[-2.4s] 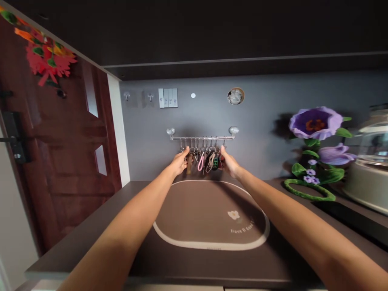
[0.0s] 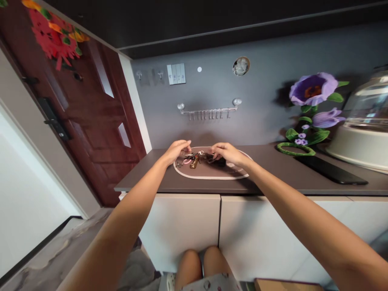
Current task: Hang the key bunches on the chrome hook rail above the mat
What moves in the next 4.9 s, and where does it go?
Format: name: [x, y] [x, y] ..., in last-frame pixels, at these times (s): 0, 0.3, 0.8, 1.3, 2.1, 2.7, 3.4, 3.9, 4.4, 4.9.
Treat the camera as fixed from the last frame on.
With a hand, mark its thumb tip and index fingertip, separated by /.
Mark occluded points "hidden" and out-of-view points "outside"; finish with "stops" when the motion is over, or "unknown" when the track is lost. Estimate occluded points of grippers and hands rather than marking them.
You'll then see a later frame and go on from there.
small silver key on ring: hidden hidden hidden hidden hidden [189, 152] [188, 143] [188, 143] stops
left hand: [190, 141]/[188, 148] [179, 143]/[180, 161] [179, 145]/[180, 162] [184, 135]/[184, 138] [187, 152]/[188, 154] [184, 152]/[185, 154] [185, 142]/[188, 144] [186, 142]/[189, 144] [187, 144]/[189, 145] [189, 143]/[190, 148]
right hand: [213, 147]/[211, 152] [214, 142]/[213, 161] [214, 143]/[214, 162] [197, 137]/[196, 138] [195, 145]/[194, 143] [195, 145]/[194, 143] [190, 146]/[191, 143] [191, 145]/[191, 145] [191, 140]/[193, 142] [191, 138]/[193, 141]

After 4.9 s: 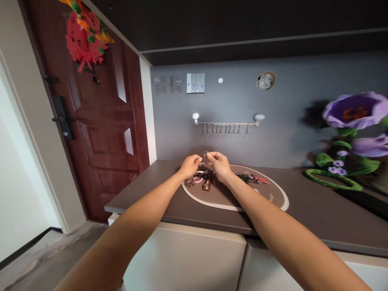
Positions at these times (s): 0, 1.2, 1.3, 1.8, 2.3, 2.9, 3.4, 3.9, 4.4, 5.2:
small silver key on ring: [205, 157] [202, 136] [202, 136] [202, 138] stops
key bunch with bronze fob: [207, 184] [207, 184] [207, 184] [207, 184] [207, 184] [207, 184] [207, 184] [207, 184] [205, 178] [204, 169]
left hand: [201, 159]/[202, 164] [197, 159]/[198, 163] [197, 159]/[198, 163] [196, 159]/[196, 164] [197, 160]/[199, 163] [201, 170]/[203, 168] [200, 169]/[201, 171] [196, 162]/[198, 166] [196, 157]/[196, 161] [195, 150]/[196, 156]
right hand: [207, 153]/[207, 156] [205, 128]/[206, 131] [205, 127]/[206, 131] [205, 133]/[206, 135] [208, 141]/[209, 139] [208, 164]/[207, 159] [209, 167]/[207, 164] [209, 166]/[204, 164] [209, 164]/[204, 162] [202, 162]/[203, 161]

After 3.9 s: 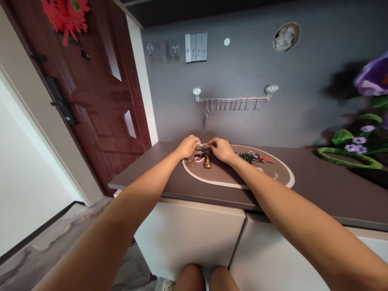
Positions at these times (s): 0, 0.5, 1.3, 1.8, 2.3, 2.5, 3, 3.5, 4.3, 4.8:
key bunch with bronze fob: [207, 161] [207, 157] [206, 147] [208, 146] [206, 141] [207, 140] [208, 140] [207, 145] [204, 140] [212, 127]
left hand: [199, 142]/[200, 146] [198, 136]/[199, 141] [197, 130]/[198, 136] [197, 129]/[198, 134] [196, 129]/[197, 136] [200, 133]/[200, 140] [206, 138]/[204, 144] [208, 136]/[209, 139] [206, 131]/[208, 132] [200, 132]/[202, 138]
right hand: [212, 146]/[207, 144] [212, 144]/[207, 142] [204, 142]/[206, 140] [207, 140]/[205, 139] [211, 134]/[209, 135] [214, 131]/[211, 134] [217, 130]/[214, 133] [212, 131]/[209, 132] [211, 131]/[211, 134] [220, 118]/[220, 118]

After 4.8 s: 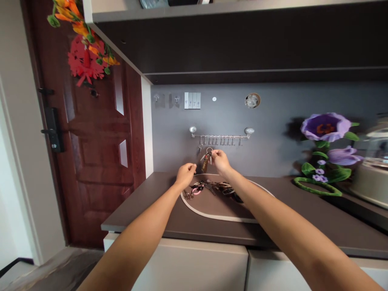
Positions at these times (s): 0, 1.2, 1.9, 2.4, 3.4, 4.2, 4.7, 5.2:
black-headed key bunch: [201, 184] [201, 184] [201, 184] [201, 184] [201, 184] [199, 178] [201, 174] [202, 173]
left hand: [195, 165]/[197, 169] [195, 167]/[196, 173] [196, 172]/[198, 173] [199, 179]/[202, 178] [200, 181]/[201, 183] [198, 172]/[199, 174] [201, 168]/[200, 169] [202, 168]/[202, 168]

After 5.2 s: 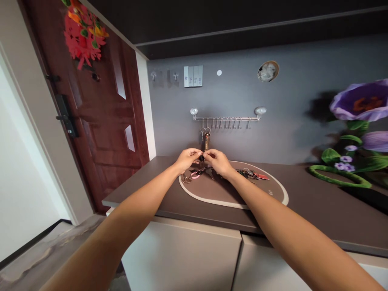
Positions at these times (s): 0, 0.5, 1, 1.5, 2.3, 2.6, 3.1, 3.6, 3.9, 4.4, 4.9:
black-headed key bunch: [202, 158] [204, 155] [211, 144] [212, 131] stops
left hand: [202, 152]/[202, 153] [201, 152]/[202, 152] [201, 158]/[202, 160] [202, 159]/[204, 162] [201, 158]/[202, 161] [200, 159]/[202, 162] [201, 160]/[202, 163] [201, 162]/[202, 163] [201, 165]/[203, 166] [199, 170]/[200, 170] [199, 167]/[198, 169]
right hand: [204, 154]/[203, 156] [208, 151]/[207, 153] [214, 140]/[214, 142] [217, 129]/[214, 129] [215, 129]/[214, 129] [215, 129]/[214, 129] [216, 133]/[214, 132] [216, 141]/[215, 140] [211, 152]/[210, 152] [207, 167]/[204, 167] [206, 168]/[204, 169]

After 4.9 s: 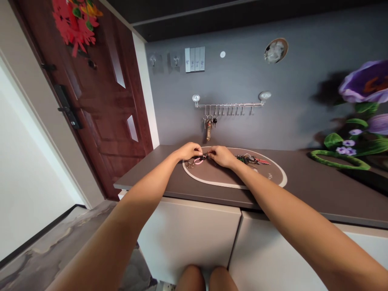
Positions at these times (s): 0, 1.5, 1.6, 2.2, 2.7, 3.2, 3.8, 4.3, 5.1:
black-headed key bunch: [204, 157] [205, 147] [205, 146] [210, 144] [216, 139] [221, 121] stops
left hand: [202, 154]/[202, 156] [205, 141]/[203, 143] [205, 141]/[203, 143] [207, 144]/[205, 145] [206, 149]/[208, 152] stops
right hand: [209, 155]/[207, 155] [207, 145]/[206, 146] [208, 145]/[206, 146] [212, 139]/[212, 142] [218, 134]/[217, 136] [225, 118]/[223, 118] [223, 116]/[222, 116] [222, 119]/[221, 119] [218, 131]/[216, 130]

